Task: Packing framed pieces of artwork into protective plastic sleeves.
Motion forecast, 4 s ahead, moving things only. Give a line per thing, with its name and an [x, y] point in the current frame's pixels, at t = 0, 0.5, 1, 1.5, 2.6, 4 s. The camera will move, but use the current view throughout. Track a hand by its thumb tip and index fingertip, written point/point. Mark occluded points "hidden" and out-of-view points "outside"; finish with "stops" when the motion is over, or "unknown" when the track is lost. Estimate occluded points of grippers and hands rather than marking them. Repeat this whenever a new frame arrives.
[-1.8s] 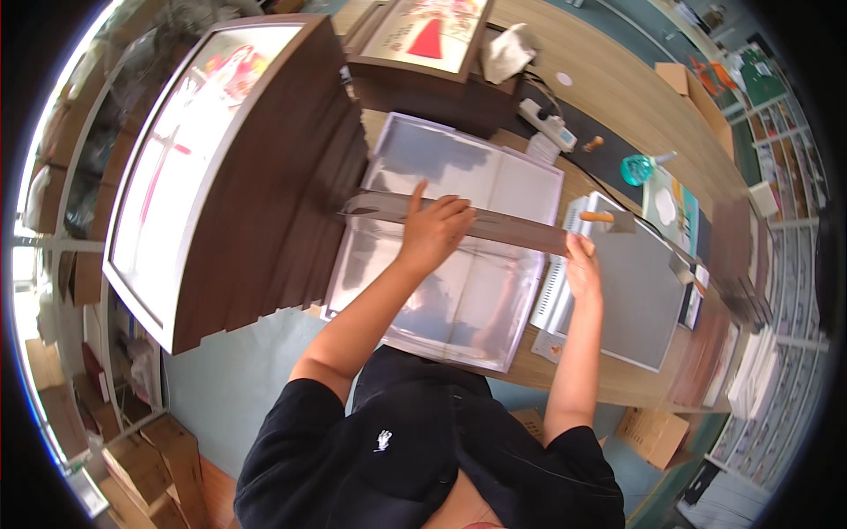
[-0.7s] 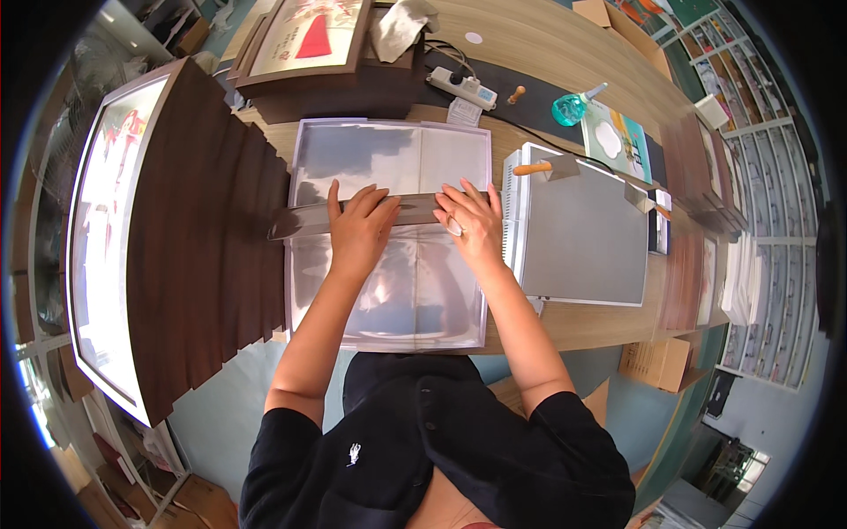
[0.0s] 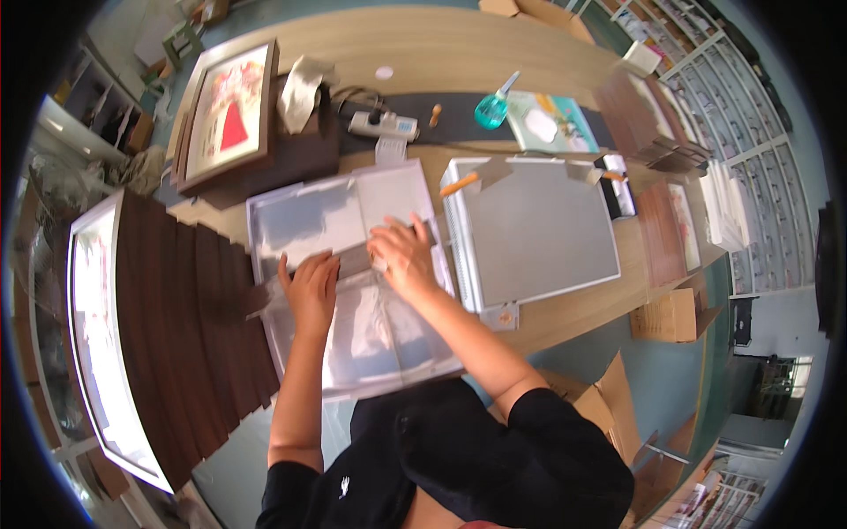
metal trowel with orange wooden handle: [476, 176] [483, 176] [484, 181] [522, 227] [519, 234] [411, 245]
right hand: [374, 253]/[372, 247] [432, 182]/[452, 177] [470, 202]/[479, 189] [524, 252]/[535, 250] [520, 265]/[530, 261] [441, 295]/[427, 253]

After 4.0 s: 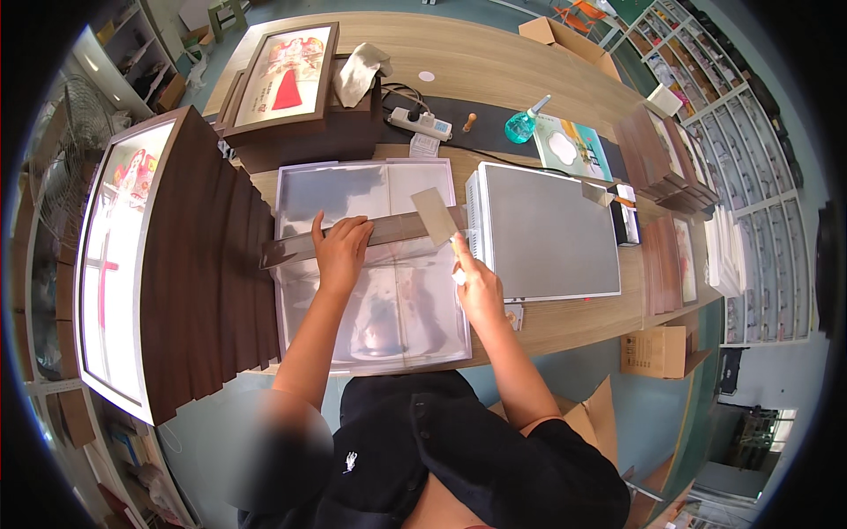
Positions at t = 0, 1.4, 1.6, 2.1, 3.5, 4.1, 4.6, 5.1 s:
brown wooden picture frame in clear plastic sleeve: [373, 233] [369, 256] [368, 255] [356, 262] [357, 262] [386, 272] [396, 297] [394, 263]
metal trowel with orange wooden handle: [442, 225] [532, 251] [534, 248] [371, 260] [322, 289] [536, 256] stops
left hand: [368, 230]/[367, 227] [341, 294]/[324, 264] [323, 298]/[307, 268] [314, 301]/[298, 273] [288, 312]/[265, 270] [333, 321]/[320, 290] [366, 374]/[364, 341] [341, 209]/[351, 209]
right hand: [460, 279]/[456, 235] [535, 290]/[543, 257] [535, 284]/[544, 254] [412, 303]/[400, 271] [374, 338]/[357, 294] [531, 289]/[551, 270] [422, 314]/[435, 317] [426, 295]/[438, 271]

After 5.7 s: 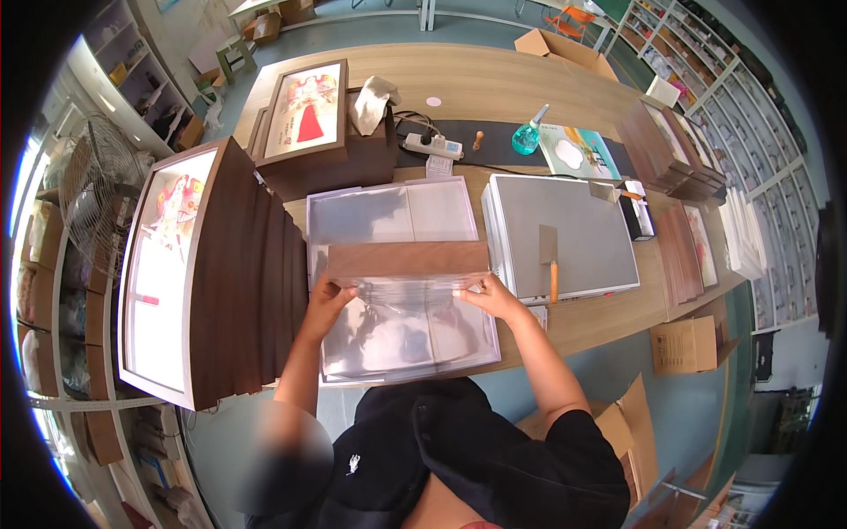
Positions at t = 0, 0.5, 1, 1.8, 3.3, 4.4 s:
brown wooden picture frame in clear plastic sleeve: [408, 264] [409, 262] [409, 261] [407, 263] [404, 261] [423, 256]
metal trowel with orange wooden handle: [551, 258] [551, 258] [551, 258] [551, 258] [492, 273] [387, 284]
left hand: [356, 294]/[353, 270] [344, 266]/[346, 245] [333, 252]/[346, 227] [352, 288]/[353, 264] [362, 281]/[362, 259] [368, 282]/[354, 229]
right hand: [456, 296]/[456, 272] [467, 267]/[470, 244] [480, 248]/[468, 225] [509, 244]/[483, 267] [521, 323]/[527, 305] [432, 350]/[434, 309]

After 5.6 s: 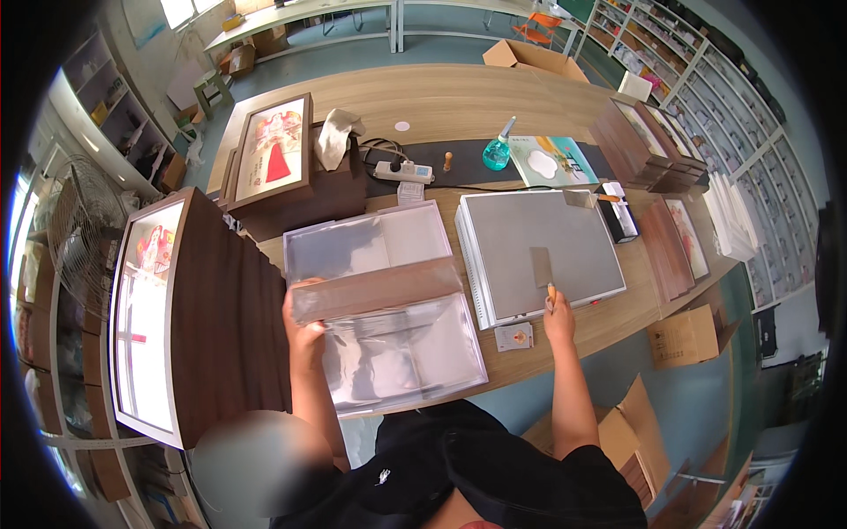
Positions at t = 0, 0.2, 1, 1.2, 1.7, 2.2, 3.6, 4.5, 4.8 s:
brown wooden picture frame in clear plastic sleeve: [377, 294] [357, 265] [408, 259] [387, 281] [387, 290] [391, 290] [387, 299] [388, 292] [388, 290]
left hand: [318, 325]/[311, 284] [249, 341]/[249, 291] [312, 303]/[292, 278] [327, 298]/[316, 266] [336, 317]/[317, 271] [330, 320]/[311, 287] [324, 305]/[340, 298] [336, 324]/[337, 306] [334, 321]/[335, 304]
right hand: [549, 303]/[556, 297] [520, 327]/[523, 311] [457, 286]/[459, 269] [428, 297]/[429, 279] [479, 297]/[459, 266] [479, 292]/[478, 259] [463, 279]/[454, 282] [552, 279]/[562, 273] [549, 301]/[557, 302]

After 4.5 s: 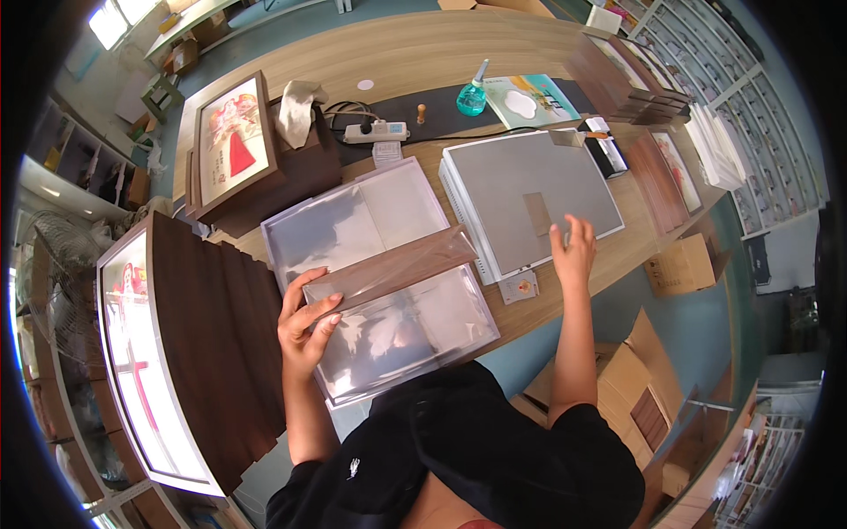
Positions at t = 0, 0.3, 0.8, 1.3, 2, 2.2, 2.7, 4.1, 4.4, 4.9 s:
brown wooden picture frame in clear plastic sleeve: [388, 271] [387, 270] [391, 267] [379, 270] [392, 273] [401, 265] [408, 247] [436, 266] [540, 220] [554, 202]
metal trowel with orange wooden handle: [540, 222] [542, 221] [436, 187] [473, 270] [402, 298] [359, 310] [356, 283] [466, 154] stops
left hand: [339, 317]/[336, 299] [336, 315]/[333, 296] [343, 311]/[340, 291] [348, 304]/[343, 285] [350, 313]/[323, 265] [353, 313]/[323, 260] [363, 297]/[345, 262] [265, 379]/[270, 312] [398, 254]/[400, 232] [480, 213]/[457, 210]
right hand: [553, 227]/[561, 218] [548, 246]/[557, 245] [490, 198]/[507, 203] [511, 320]/[519, 300] [441, 352]/[446, 335] [408, 359]/[412, 348] [422, 335]/[422, 311] [553, 276]/[530, 241] [614, 225]/[600, 216] [603, 173]/[595, 169]

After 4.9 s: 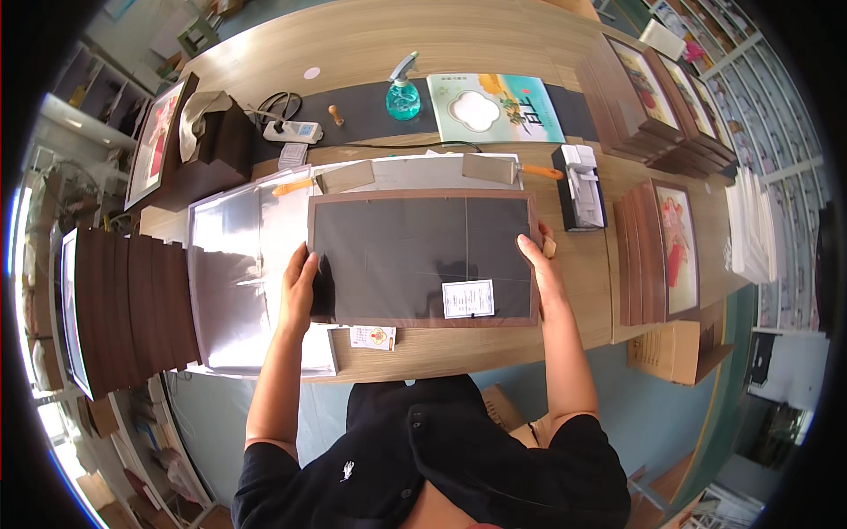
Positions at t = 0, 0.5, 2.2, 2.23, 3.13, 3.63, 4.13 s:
brown wooden picture frame in clear plastic sleeve: [423, 259] [419, 250] [423, 240] [422, 240] [418, 224] [417, 282] [421, 230]
left hand: [312, 255]/[308, 242] [314, 249]/[321, 242] [327, 241]/[315, 237] [329, 233]/[320, 233] [272, 254]/[287, 229] [262, 254]/[306, 247] [295, 265]/[312, 250]
right hand: [522, 236]/[530, 222] [504, 220]/[521, 215] [518, 212]/[525, 225] [515, 211]/[522, 225] [573, 239]/[548, 210] [541, 230]/[517, 232] [588, 218]/[557, 196]

